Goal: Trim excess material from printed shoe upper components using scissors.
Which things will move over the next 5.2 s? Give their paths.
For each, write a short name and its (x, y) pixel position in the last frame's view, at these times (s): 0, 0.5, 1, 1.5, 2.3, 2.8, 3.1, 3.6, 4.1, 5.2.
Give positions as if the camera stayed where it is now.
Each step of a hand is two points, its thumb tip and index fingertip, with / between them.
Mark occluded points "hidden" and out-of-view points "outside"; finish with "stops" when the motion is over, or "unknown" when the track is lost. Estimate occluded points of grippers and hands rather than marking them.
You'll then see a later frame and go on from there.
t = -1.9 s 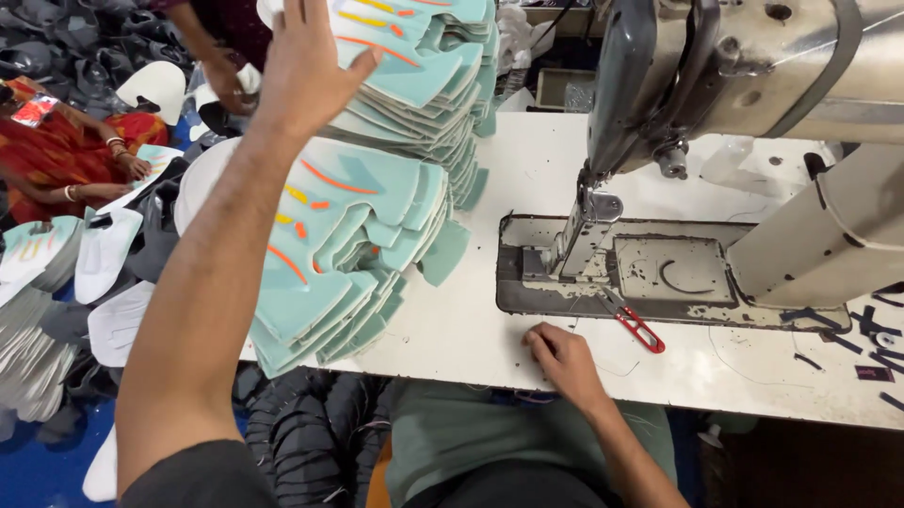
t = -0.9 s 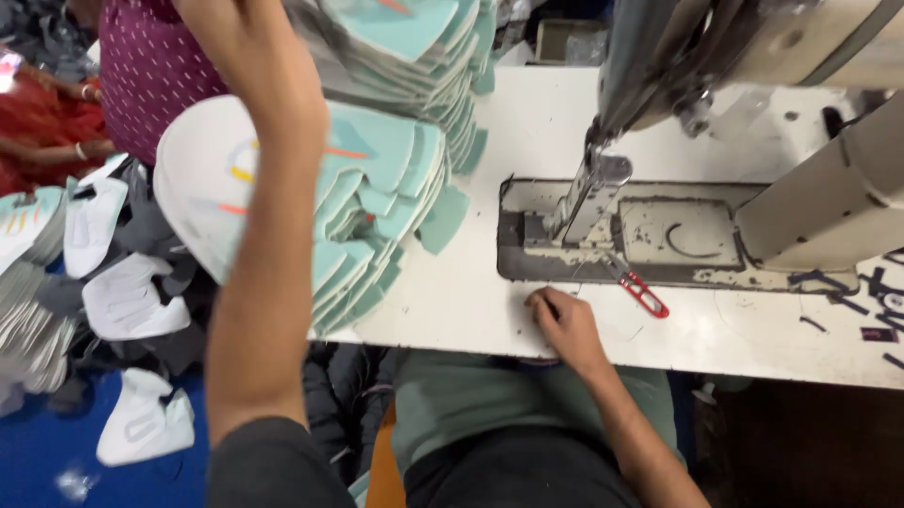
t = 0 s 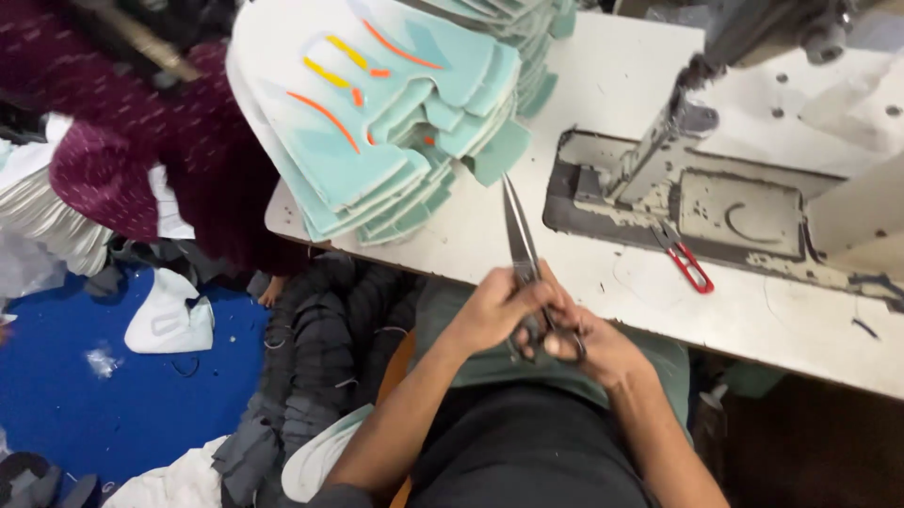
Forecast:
large black-handled scissors: (527, 275) (573, 269) (589, 287) (546, 255) (545, 257) (559, 260) (570, 266) (570, 271) (578, 269) (565, 275)
mint and white shoe upper: (339, 73) (312, 61) (465, 130) (475, 138) (476, 151) (504, 167) (519, 179) (533, 174) (553, 182) (558, 202)
left hand: (540, 274)/(553, 296) (323, 139)/(248, 141) (436, 215)/(416, 177) (466, 219)/(453, 193) (471, 227)/(460, 204) (489, 237)/(480, 212) (505, 246)/(502, 222) (495, 230)/(490, 206) (500, 228)/(499, 205) (500, 196)/(492, 172)
right hand: (548, 347)/(521, 293) (552, 322)/(554, 305) (575, 336)/(571, 319) (540, 345)/(533, 332) (526, 331)/(530, 306) (537, 311)/(541, 312) (544, 300)/(541, 279) (558, 316)/(557, 310) (569, 319)/(577, 315) (566, 320)/(544, 310)

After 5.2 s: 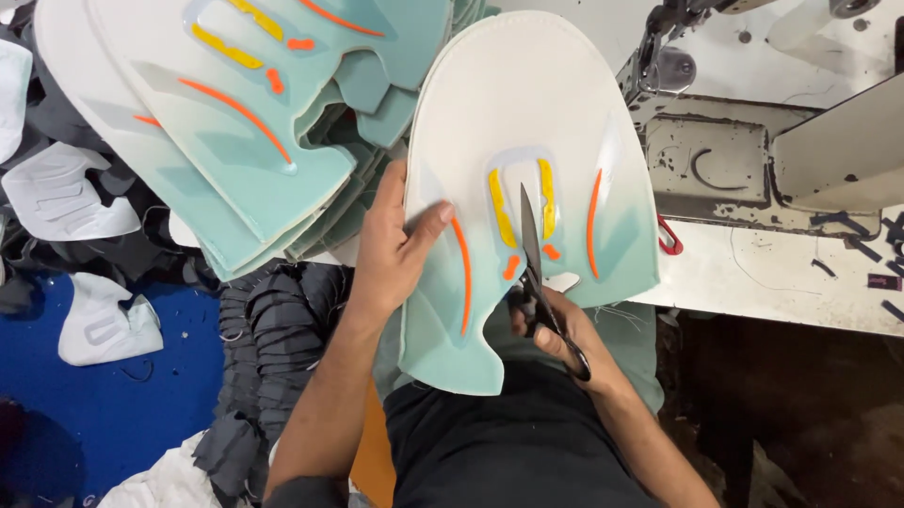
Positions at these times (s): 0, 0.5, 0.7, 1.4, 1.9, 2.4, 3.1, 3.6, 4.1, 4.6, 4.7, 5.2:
large black-handled scissors: (535, 279) (540, 282) (538, 275) (545, 265) (581, 232) (585, 235) (619, 216) (607, 226) (609, 229) (616, 221) (616, 218) (612, 214)
mint and white shoe upper: (521, 200) (531, 212) (526, 209) (537, 222) (573, 249) (585, 255) (652, 243) (648, 255) (649, 254) (652, 249) (653, 245) (652, 233)
left hand: (451, 204)/(438, 171) (464, 218)/(453, 183) (460, 216)/(447, 181) (471, 207)/(458, 170) (514, 222)/(509, 180) (529, 234)/(526, 199) (542, 236)/(539, 201) (545, 210)/(534, 167) (541, 215)/(531, 179) (540, 230)/(529, 197) (538, 232)/(525, 201) (531, 224)/(529, 188)
right hand: (541, 340)/(516, 314) (528, 333)/(524, 314) (524, 327)/(537, 327) (527, 317)/(535, 321) (554, 325)/(537, 275) (542, 302)/(536, 275) (552, 287)/(547, 268) (575, 309)/(569, 296) (578, 313)/(573, 303) (549, 294)/(545, 285) (548, 295)/(544, 288) (568, 312)/(552, 297)

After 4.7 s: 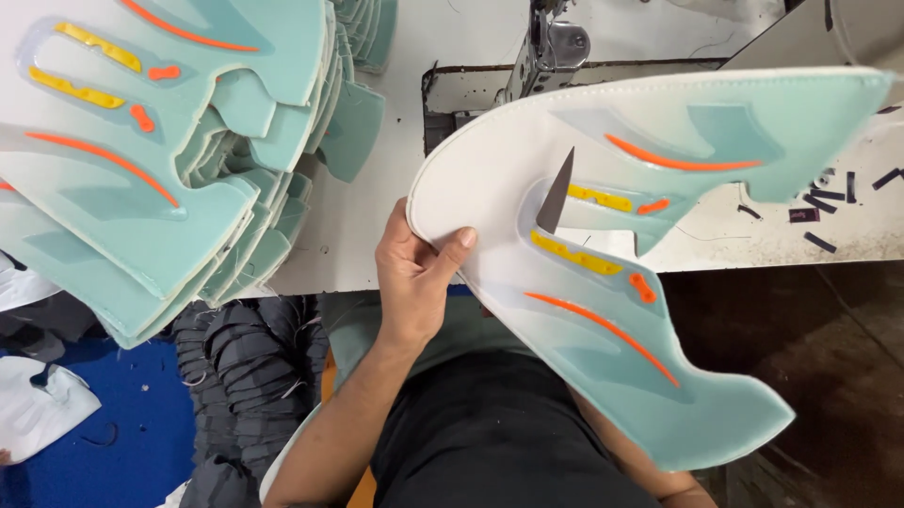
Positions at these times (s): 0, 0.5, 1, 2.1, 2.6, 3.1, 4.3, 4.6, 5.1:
large black-handled scissors: (554, 202) (546, 200) (543, 209) (560, 255) (497, 224) (494, 239) (489, 230) (484, 224) (487, 235)
mint and white shoe upper: (582, 226) (578, 214) (577, 220) (578, 255) (485, 218) (486, 235) (460, 222) (456, 217) (459, 230)
left hand: (470, 233)/(453, 204) (459, 226)/(455, 190) (470, 249)/(451, 202) (488, 272)/(481, 224) (410, 259)/(381, 209) (404, 254)/(378, 214) (402, 272)/(372, 236) (397, 274)/(368, 237) (401, 265)/(374, 237)
right hand: (502, 290)/(499, 283) (520, 304)/(505, 291) (509, 311)/(504, 303) (524, 315)/(524, 281) (508, 322)/(499, 278) (516, 314)/(512, 267) (521, 306)/(518, 262) (519, 314)/(515, 271) (511, 317)/(506, 277)

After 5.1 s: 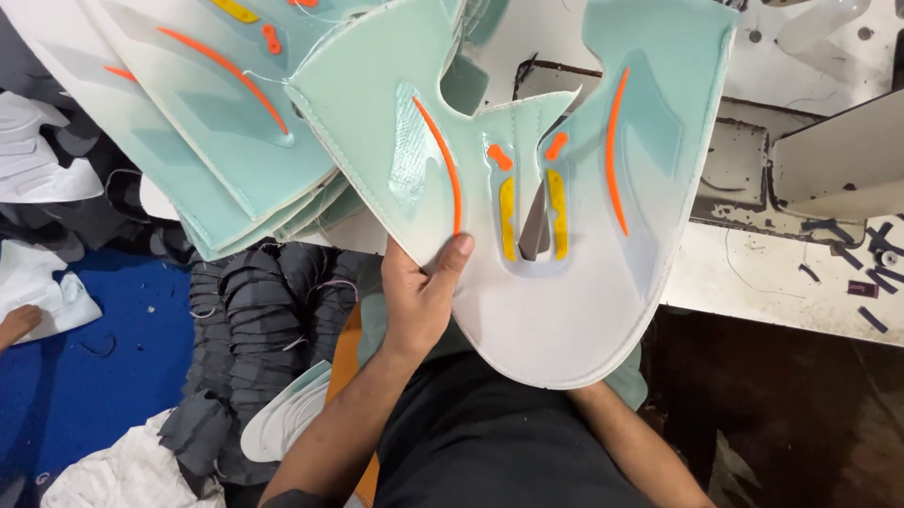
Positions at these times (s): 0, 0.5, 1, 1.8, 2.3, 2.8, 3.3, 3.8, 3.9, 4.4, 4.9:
large black-handled scissors: (533, 229) (537, 228) (542, 225) (554, 236) (546, 239) (543, 237) (555, 219) (536, 184) (542, 202) (577, 308) (581, 270)
mint and white shoe upper: (533, 219) (539, 229) (545, 246) (558, 280) (532, 288) (520, 299) (545, 304) (525, 266) (505, 258) (475, 228) (475, 199)
mint fabric offcut: hidden hidden hidden hidden (582, 215) (578, 229) (599, 209) (631, 243) stops
left hand: (465, 240)/(442, 205) (470, 250)/(454, 220) (476, 257)/(468, 228) (498, 270)/(497, 247) (483, 256)/(482, 218) (479, 262)/(488, 233) (505, 272)/(511, 241) (471, 265)/(462, 240) (445, 261)/(437, 240) (404, 246)/(385, 219) (408, 217)/(386, 194)
right hand: (540, 315)/(540, 275) (531, 310)/(539, 271) (565, 306)/(567, 278) (608, 308)/(600, 286) (617, 305)/(603, 289) (606, 310)/(590, 295) (587, 309)/(580, 292) (557, 299)/(559, 277) (567, 292)/(562, 279) (552, 298)/(545, 311) (559, 298)/(556, 313)

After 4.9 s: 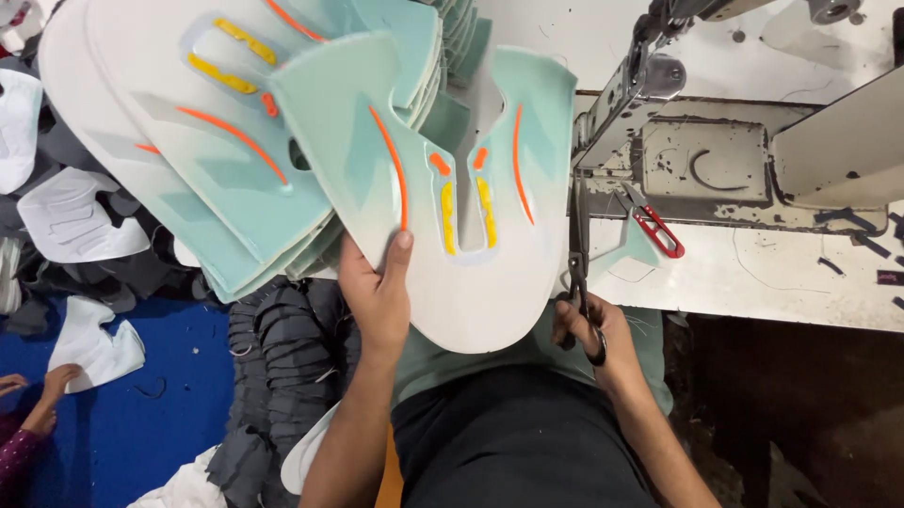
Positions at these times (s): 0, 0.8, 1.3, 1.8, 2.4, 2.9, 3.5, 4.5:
large black-handled scissors: (579, 275) (588, 274) (575, 264) (576, 264) (560, 261) (481, 248) (503, 240) (525, 272)
mint and white shoe upper: (468, 216) (369, 254) outside (282, 299) stops
mint and white shoe upper: (234, 59) (234, 59) (234, 59) (234, 59) (221, 33) (373, 121) (400, 147) (478, 183)
left hand: (401, 238)/(381, 219) (293, 294)/(260, 269) outside (169, 331)/(167, 326) (249, 134)/(155, 117) (395, 234)/(349, 196) (416, 249)/(378, 210) (437, 264)/(416, 223)
right hand: (560, 304)/(560, 320) (565, 305)/(569, 320) (551, 295)/(552, 310) (555, 299)/(555, 316) (542, 297)/(544, 309) (488, 346)/(471, 302) (502, 318)/(501, 316) (513, 319)/(514, 310)

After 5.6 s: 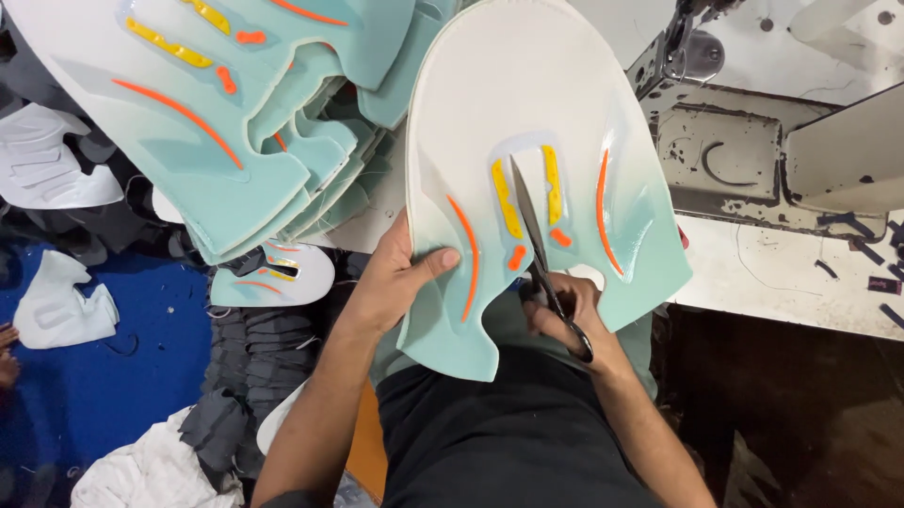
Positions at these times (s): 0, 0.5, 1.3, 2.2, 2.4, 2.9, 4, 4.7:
large black-handled scissors: (541, 265) (543, 268) (554, 264) (601, 203) (586, 219) (572, 202) (574, 200) (582, 217)
mint and white shoe upper: (527, 192) (540, 219) (555, 243) (616, 237) (601, 252) (601, 230) (604, 219) (615, 234)
left hand: (456, 252)/(450, 197) (475, 190)/(457, 150) (496, 225)/(490, 193) (513, 211)/(524, 200) (517, 207)/(511, 176) (504, 226)/(485, 180) (500, 226)/(482, 195) (499, 229)/(485, 182)
right hand: (531, 312)/(536, 315) (522, 315)/(520, 305) (522, 309)/(526, 286) (536, 297)/(538, 274) (536, 290)/(538, 270) (563, 295)/(562, 281) (532, 304)/(530, 295) (546, 315)/(552, 288)

